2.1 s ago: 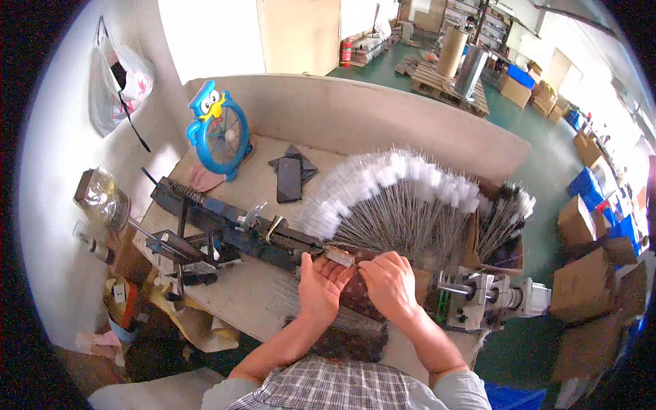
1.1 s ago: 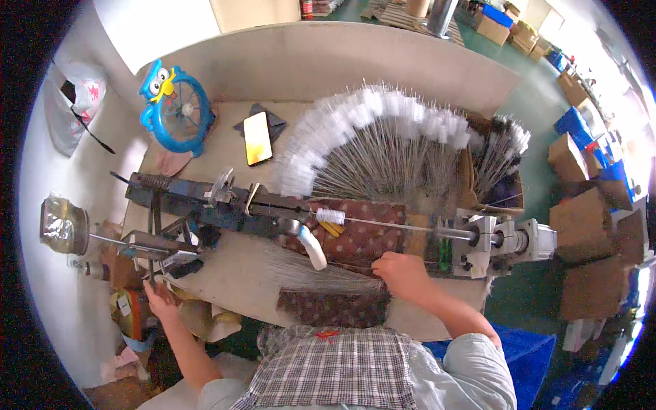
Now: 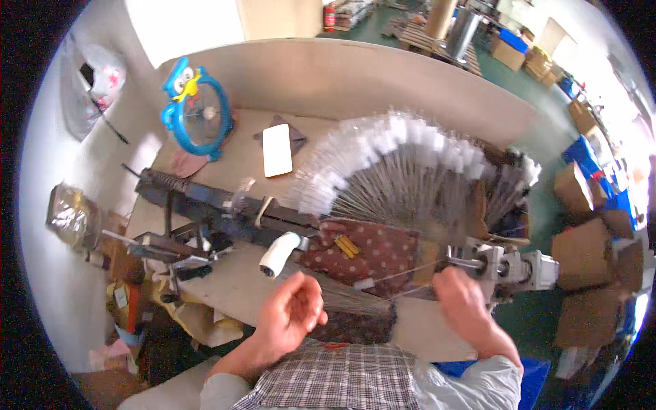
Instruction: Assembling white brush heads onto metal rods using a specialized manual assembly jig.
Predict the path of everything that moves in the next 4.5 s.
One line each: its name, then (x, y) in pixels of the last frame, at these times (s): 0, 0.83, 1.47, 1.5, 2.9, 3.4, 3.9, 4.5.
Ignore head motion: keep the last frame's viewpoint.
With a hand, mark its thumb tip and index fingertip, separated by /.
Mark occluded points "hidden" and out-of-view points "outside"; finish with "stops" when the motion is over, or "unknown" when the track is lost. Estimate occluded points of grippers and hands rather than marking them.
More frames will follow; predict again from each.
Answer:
white-bristled wire brush: (412, 291) (403, 248) (406, 252) (404, 252) (360, 242) stops
small yellow bristle clip: (346, 246) hidden hidden hidden (343, 264) (377, 242) (364, 241) (340, 233)
white clamp lever handle: (279, 254) (279, 254) (327, 268) (335, 269) (315, 257) stops
left hand: (290, 272)/(315, 294) (372, 254)/(379, 242) (309, 253)/(314, 262) (322, 254)/(320, 266) (215, 255)/(220, 256) (358, 247)/(365, 251) (329, 238)/(336, 239) (320, 231)/(341, 240)
right hand: (446, 292)/(440, 288) (416, 258)/(415, 253) (323, 234)/(326, 232) (324, 234)/(327, 233) (357, 267)/(348, 257) (390, 247)/(390, 236) (381, 243)/(381, 235) (342, 236)/(344, 228)

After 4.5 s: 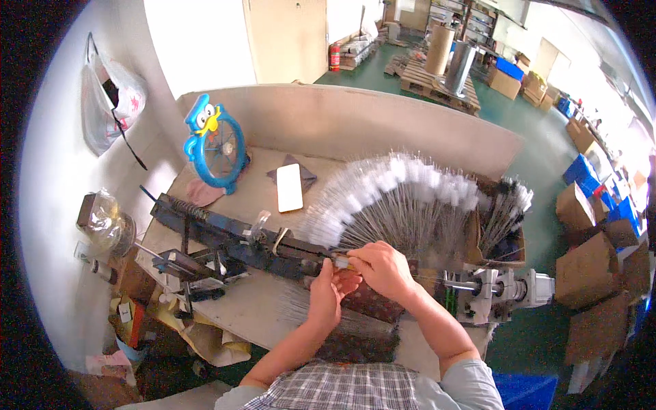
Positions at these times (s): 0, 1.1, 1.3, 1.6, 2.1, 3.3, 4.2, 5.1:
white-bristled wire brush: (346, 260) (349, 263) (349, 264) (346, 264) (350, 267) (398, 273) stops
left hand: (330, 260)/(350, 268) (342, 269)/(345, 266) (340, 267)/(342, 268) (346, 266)/(346, 267) (339, 265)/(343, 265) (317, 289)/(323, 281) (257, 301)/(266, 301) (393, 317)/(398, 323)
right hand: (351, 264)/(352, 257) (356, 273)/(353, 259) (354, 273)/(354, 258) (361, 275)/(360, 261) (355, 271)/(354, 257) (378, 311)/(377, 304) (405, 333)/(398, 326) (483, 277)/(478, 266)

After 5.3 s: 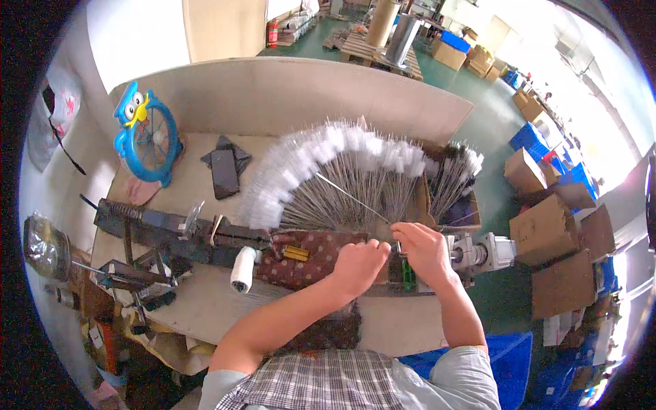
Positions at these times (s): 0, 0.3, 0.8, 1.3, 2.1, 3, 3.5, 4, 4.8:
white-bristled wire brush: (357, 201) (358, 249) (355, 253) (350, 251) (299, 246) (299, 246) (299, 246) (299, 246) (286, 243)
small yellow bristle clip: (296, 253) (296, 253) hidden hidden (295, 264) (319, 241) (326, 257) (295, 246) hidden
white clamp lever handle: (243, 270) (243, 270) (243, 270) (282, 277) stops
left hand: (378, 259)/(376, 250) (346, 225)/(346, 218) (268, 291)/(270, 285) (280, 269)/(275, 277) (250, 276)/(242, 273) (291, 279)/(296, 283) (305, 253)/(311, 254) (282, 251)/(295, 258) (283, 252)/(285, 256)
right hand: (401, 239)/(396, 229) (386, 251)/(384, 247) (278, 250)/(284, 247) (278, 251)/(285, 246) (305, 270)/(301, 265) (330, 247)/(329, 236) (343, 254)/(339, 244) (298, 245)/(299, 239) (297, 258)/(290, 243)

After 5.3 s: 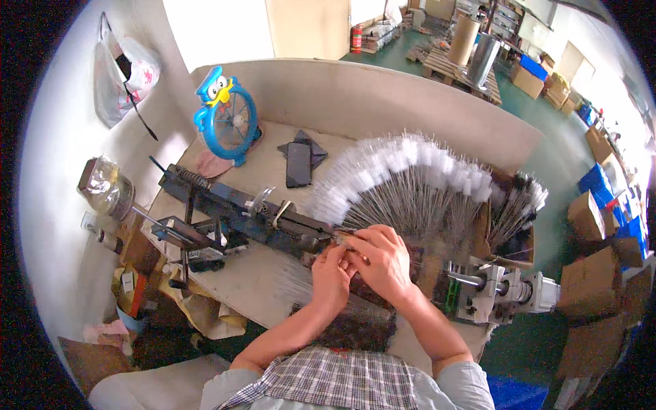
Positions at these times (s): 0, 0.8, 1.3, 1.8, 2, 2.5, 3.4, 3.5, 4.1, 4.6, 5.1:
white-bristled wire brush: (344, 240) (346, 240) (348, 239) (350, 241) (351, 241) (363, 251) (395, 258) (395, 258) (395, 258) (395, 258) (384, 260)
white clamp lever handle: (332, 265) (332, 265) (332, 265) (332, 265) (332, 265) (332, 265) (332, 265) (332, 265) (339, 270) (292, 249) (292, 249)
left hand: (342, 243)/(344, 249) (337, 243)/(345, 244) (345, 244)/(348, 242) (344, 245)/(347, 241) (345, 245)/(348, 241) (317, 240)/(343, 238) (167, 266)/(174, 270) (156, 267)/(166, 270) (320, 269)/(324, 268) (295, 267)/(318, 282) (433, 276)/(434, 268)
right hand: (354, 255)/(351, 239) (352, 251)/(351, 237) (358, 251)/(358, 238) (360, 253)/(359, 241) (359, 252)/(362, 240) (377, 263)/(377, 255) (372, 306)/(369, 300) (383, 304)/(379, 300) (390, 309)/(390, 302) (410, 318)/(407, 311) (478, 279)/(473, 267)

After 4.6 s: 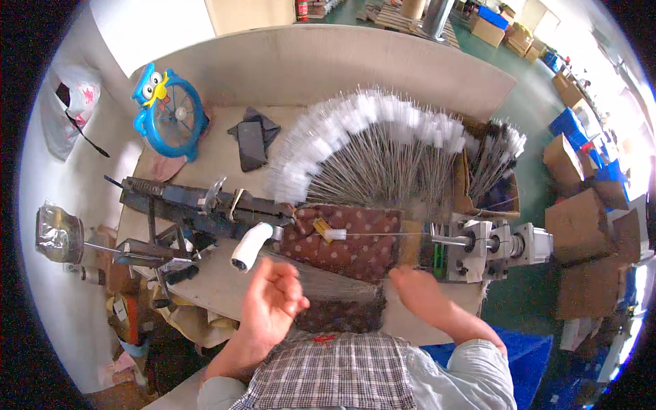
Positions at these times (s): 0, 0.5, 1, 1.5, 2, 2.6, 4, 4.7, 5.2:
white-bristled wire brush: (374, 234) (357, 234) hidden hidden hidden hidden hidden hidden hidden
white-bristled wire brush: hidden (416, 182) (357, 240) (382, 232) (387, 228) (321, 220) (321, 220) (321, 220) (311, 221)
small yellow bristle clip: (323, 229) (323, 229) hidden hidden hidden hidden (364, 231) (323, 222) (316, 227)
white clamp lever handle: (251, 246) (251, 246) (251, 246) (251, 246) (303, 252) (296, 252) (296, 252) hidden hidden
left hand: (261, 262)/(289, 273) (414, 243)/(414, 233) (364, 220)/(371, 208) (270, 255)/(280, 257) (305, 245)/(301, 252) (278, 245)/(268, 237) (351, 233)/(356, 232) (306, 225)/(317, 233) (285, 226)/(303, 223)
right hand: (398, 288)/(394, 280) (465, 238)/(457, 227) (416, 239)/(415, 233) (297, 224)/(300, 219) (307, 220)/(309, 217) (325, 244)/(321, 228) (375, 236)/(372, 226) (322, 218)/(323, 214) (308, 229)/(311, 210)

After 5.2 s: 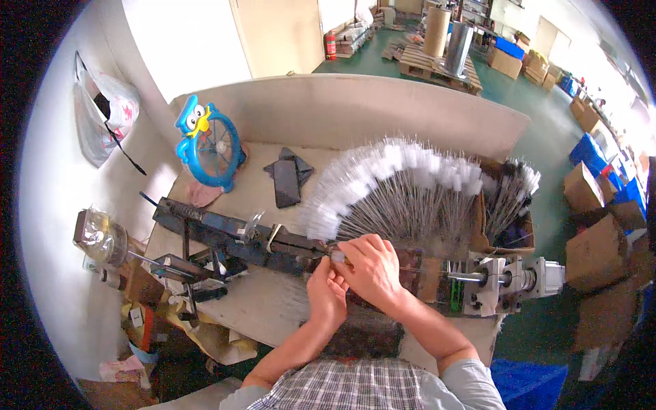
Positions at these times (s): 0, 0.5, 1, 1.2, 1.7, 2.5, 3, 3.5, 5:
white-bristled wire brush: (341, 256) (349, 255) (355, 256) (358, 255) (355, 254) (349, 252) (358, 253) (365, 259) (397, 264)
left hand: (319, 259)/(335, 258) (343, 258)/(343, 259) (334, 260)/(343, 260) (336, 259)/(345, 258) (340, 259)/(345, 255) (333, 260)/(340, 261) (343, 259)/(347, 255) (320, 260)/(344, 254) (317, 257)/(334, 269)
right hand: (340, 263)/(344, 246) (364, 268)/(361, 254) (351, 267)/(349, 249) (357, 265)/(357, 247) (358, 266)/(356, 253) (349, 265)/(346, 253) (357, 265)/(358, 248) (376, 271)/(377, 263) (400, 315)/(395, 308)

